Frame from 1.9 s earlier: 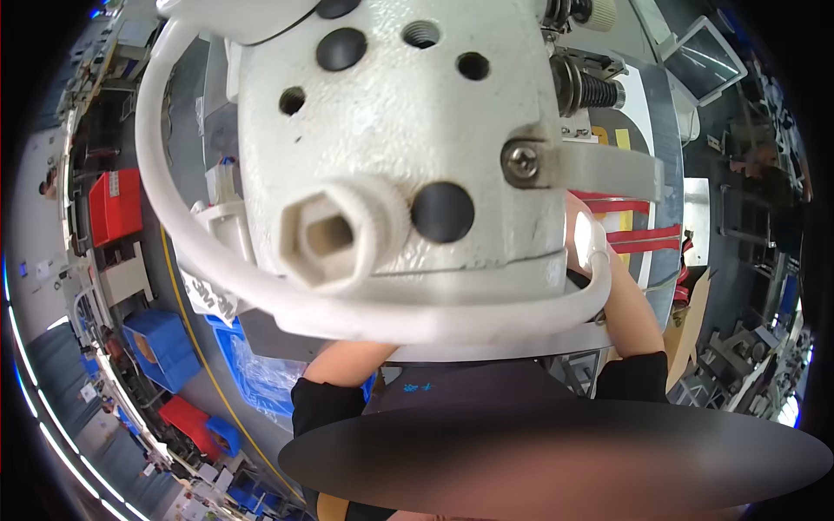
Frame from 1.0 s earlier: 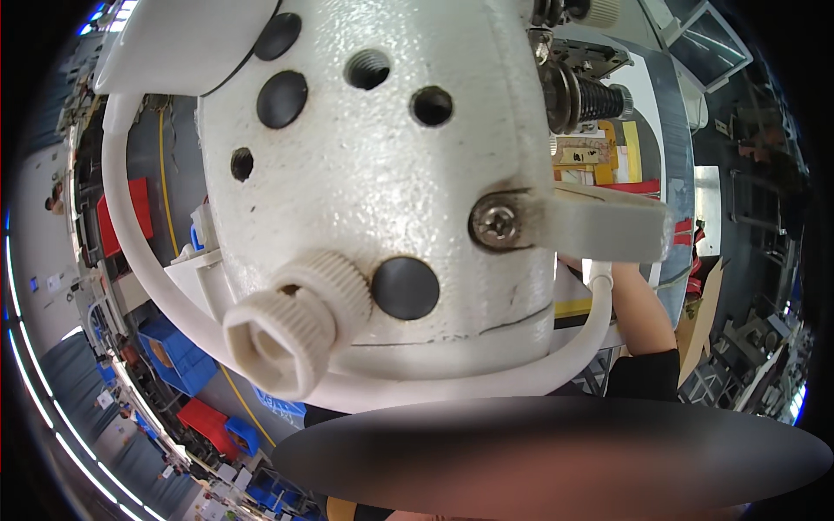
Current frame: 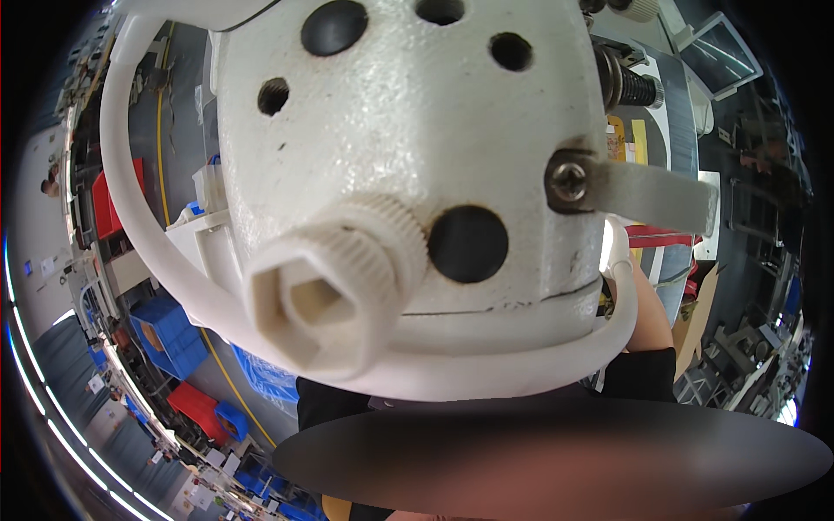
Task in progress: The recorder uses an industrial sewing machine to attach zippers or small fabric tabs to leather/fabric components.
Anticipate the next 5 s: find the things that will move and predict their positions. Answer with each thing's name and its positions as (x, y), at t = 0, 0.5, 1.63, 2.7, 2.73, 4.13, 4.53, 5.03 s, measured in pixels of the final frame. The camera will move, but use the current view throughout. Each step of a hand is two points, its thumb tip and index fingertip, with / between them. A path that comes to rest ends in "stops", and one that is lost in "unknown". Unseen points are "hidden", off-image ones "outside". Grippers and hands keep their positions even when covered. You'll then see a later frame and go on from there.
red zipper with leather end tab: hidden hidden (613, 189) (582, 189) stops
right hand: (544, 227)/(524, 203) (547, 230)/(530, 204) (522, 231)/(513, 197) (510, 222)/(500, 203) stops

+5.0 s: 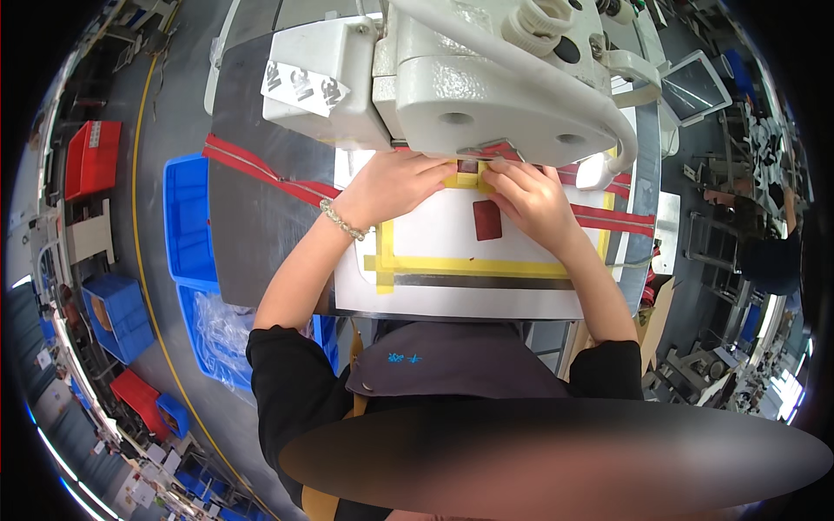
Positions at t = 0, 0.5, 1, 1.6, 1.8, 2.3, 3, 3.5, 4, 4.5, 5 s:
left hand: (439, 187)/(450, 171) (442, 188)/(458, 168) (435, 190)/(440, 164) (441, 186)/(447, 165) (449, 191)/(453, 161) (450, 201)/(455, 160) (455, 200)/(457, 160) (452, 196)/(456, 160) (446, 190)/(458, 161) (439, 187)/(453, 160) unknown
right hand: (496, 194)/(491, 178) (488, 193)/(479, 170) stops

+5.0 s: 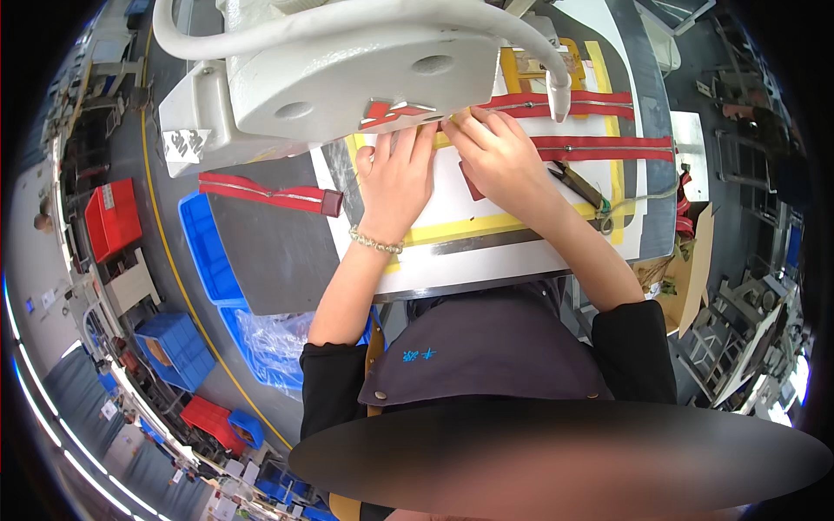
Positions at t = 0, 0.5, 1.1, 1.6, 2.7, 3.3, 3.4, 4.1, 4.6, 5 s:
red zipper with leather end tab: (536, 106) (535, 105) (534, 105) (543, 88) (537, 108) (510, 116) (501, 118) (529, 112) (541, 110) (587, 145)
right hand: (470, 151)/(453, 124) (470, 152)/(450, 125) (471, 154)/(454, 131) (467, 143)/(459, 121) (473, 157)/(467, 140) (471, 103)/(479, 67) (466, 83)/(476, 43) (479, 117)/(490, 99) (452, 121)/(457, 120) (492, 151)/(500, 144)

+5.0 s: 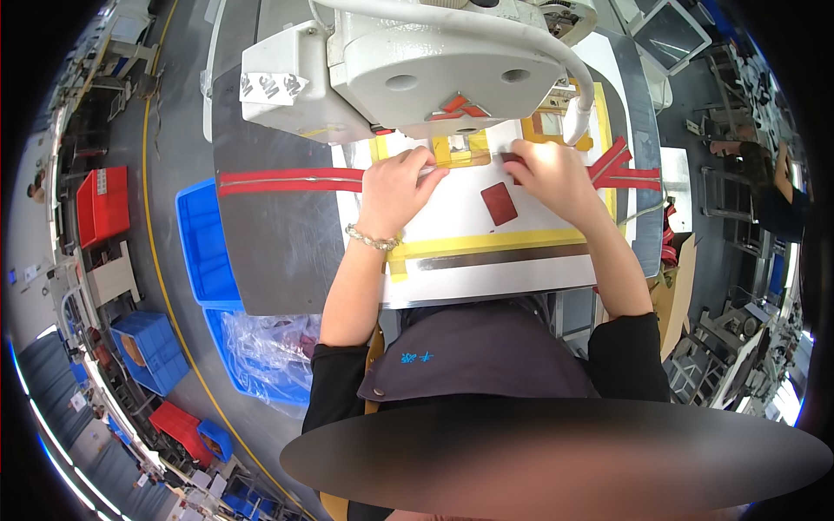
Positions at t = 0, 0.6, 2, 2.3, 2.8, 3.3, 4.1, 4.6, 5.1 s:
red zipper with leather end tab: (586, 169) (566, 207) (438, 266) (424, 242) (428, 254) (442, 281) (447, 284) (448, 282) (489, 267)
red zipper with leather end tab: (297, 180) (324, 162) (325, 196) (325, 196) (325, 196) (325, 196) (325, 196) (325, 196) (315, 227)
left hand: (445, 172)/(425, 170) (440, 203)/(437, 208) (404, 200)/(399, 227) (376, 164)/(380, 196) (385, 194)/(386, 223) (423, 224)/(404, 246) (427, 228)/(411, 249) (403, 217)/(411, 241) (382, 255)/(386, 246)
right hand: (501, 170)/(508, 165) (507, 254)/(508, 245) (455, 271)/(422, 256) (451, 293)/(420, 267) (450, 311)/(420, 291) (452, 259)/(439, 255) (453, 258)/(447, 259) (454, 254)/(457, 260) (517, 215)/(507, 223)

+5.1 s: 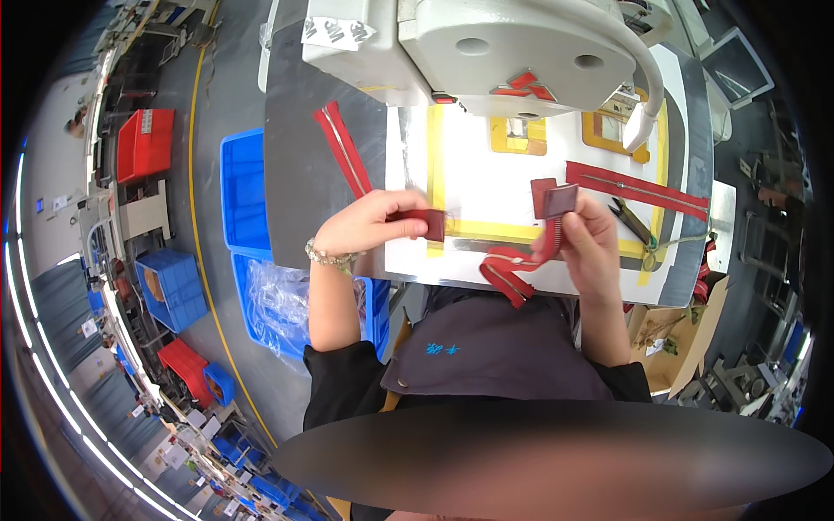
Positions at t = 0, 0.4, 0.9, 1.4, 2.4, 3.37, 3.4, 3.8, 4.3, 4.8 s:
red zipper with leather end tab: (528, 258) (533, 251) (496, 264) (505, 260) (507, 255) (486, 251) (487, 251) (478, 256) (330, 142) (332, 165)
red zipper with leather end tab: (361, 185) (403, 228) (463, 237) (483, 213) (453, 238) (456, 229) (456, 228) (451, 227) (296, 149) (294, 149)
left hand: (423, 225)/(429, 217) (428, 203)/(436, 193) (461, 212)/(455, 212) (464, 282)/(470, 215) (423, 215)/(426, 205) (459, 169)/(454, 172) (461, 173)/(459, 168) (455, 210)/(454, 173) (323, 140)/(287, 116) (542, 211)/(545, 175)
right hand: (566, 212)/(554, 217) (573, 205)/(562, 201) (478, 191)/(474, 174) (501, 147)/(500, 131) (507, 211)/(476, 195) (472, 152)/(455, 148) (472, 152)/(456, 148) (477, 160)/(455, 156) (511, 243)/(501, 227) (554, 222)/(560, 219)

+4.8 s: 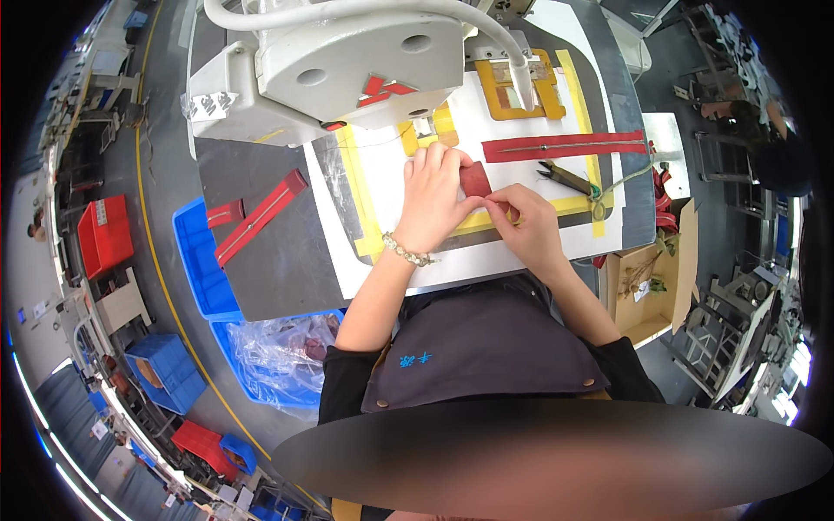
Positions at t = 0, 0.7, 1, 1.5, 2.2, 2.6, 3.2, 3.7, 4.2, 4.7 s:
small red leather rectangle: (474, 181) (455, 220) (440, 208) (431, 203) (432, 201) (439, 194) (441, 194) (444, 195) (436, 210) (429, 127)
left hand: (476, 199)/(468, 164) (439, 242)/(440, 229) (436, 219)/(425, 218) (432, 207)/(418, 211) (425, 200)/(411, 204) (439, 201)/(431, 211) (441, 199)/(429, 214) (441, 204)/(429, 216) (435, 218)/(424, 220) (424, 159)/(416, 137)
right hand: (489, 205)/(494, 201) (450, 213)/(460, 222) (447, 213)/(448, 213) (443, 218)/(446, 211) (444, 212)/(448, 212) (451, 202)/(456, 206) (451, 202)/(455, 205) (450, 206)/(456, 208) (447, 211)/(455, 211) (429, 125)/(442, 136)

